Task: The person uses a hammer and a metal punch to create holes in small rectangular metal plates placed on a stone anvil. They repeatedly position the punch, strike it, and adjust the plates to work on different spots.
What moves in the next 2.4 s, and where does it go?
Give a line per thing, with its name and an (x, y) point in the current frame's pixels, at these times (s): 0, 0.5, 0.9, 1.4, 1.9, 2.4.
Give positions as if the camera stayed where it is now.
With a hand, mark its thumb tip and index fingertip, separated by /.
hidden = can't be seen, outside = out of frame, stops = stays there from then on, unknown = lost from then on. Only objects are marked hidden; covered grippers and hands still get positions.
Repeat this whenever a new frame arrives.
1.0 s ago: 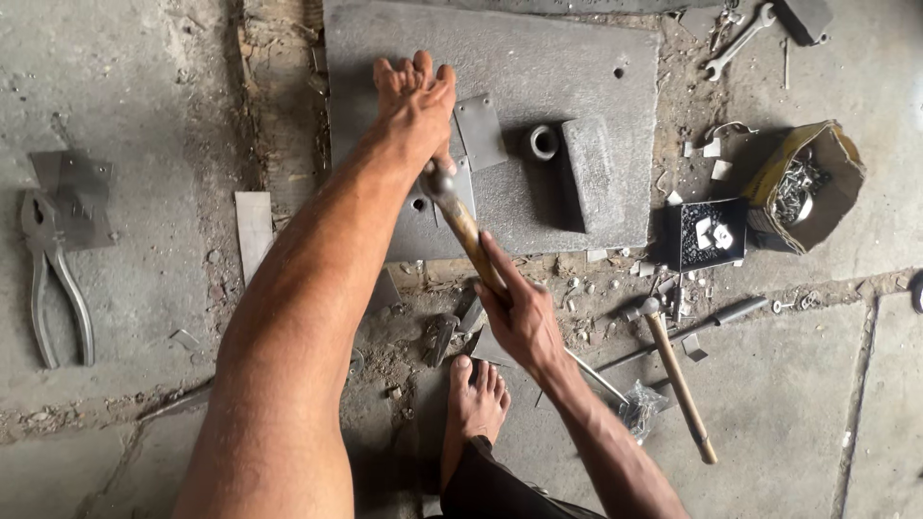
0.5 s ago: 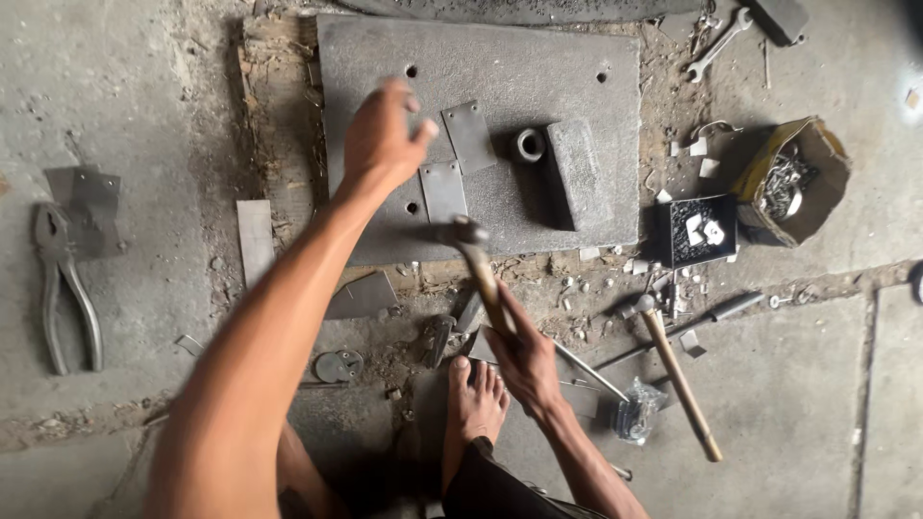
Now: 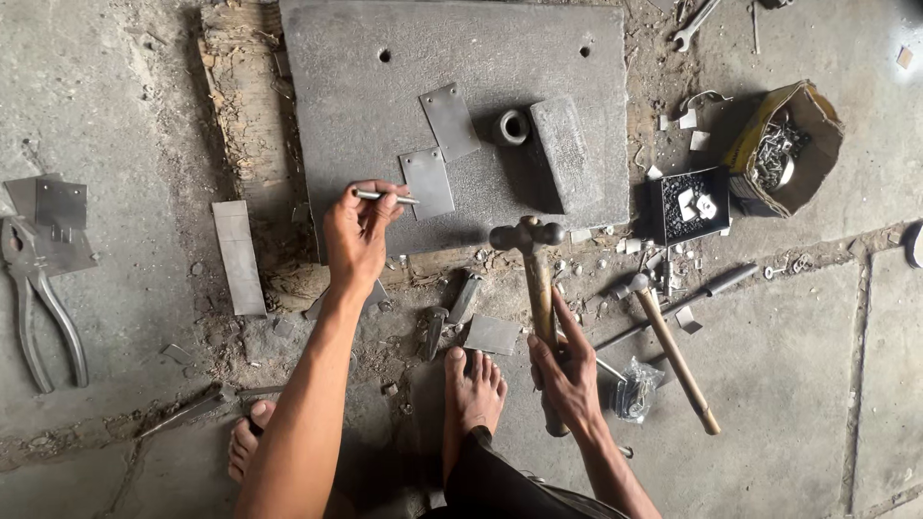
large ball-peen hammer with wooden handle: (541, 306) (537, 303) (520, 280) (570, 285) (578, 284) (534, 285)
small metal punch: (387, 198) (394, 199) (403, 191) (414, 181) (418, 186) (415, 169)
left hand: (390, 192)/(395, 188) (403, 194)/(406, 189) (429, 204)/(429, 195) (424, 179)/(427, 174) (427, 182)/(431, 180) (438, 183)/(439, 187)
right hand: (532, 339)/(560, 289) (533, 348)/(557, 297) (527, 331)/(541, 275) (562, 331)/(589, 277) (573, 340)/(603, 282) (528, 325)/(550, 272)

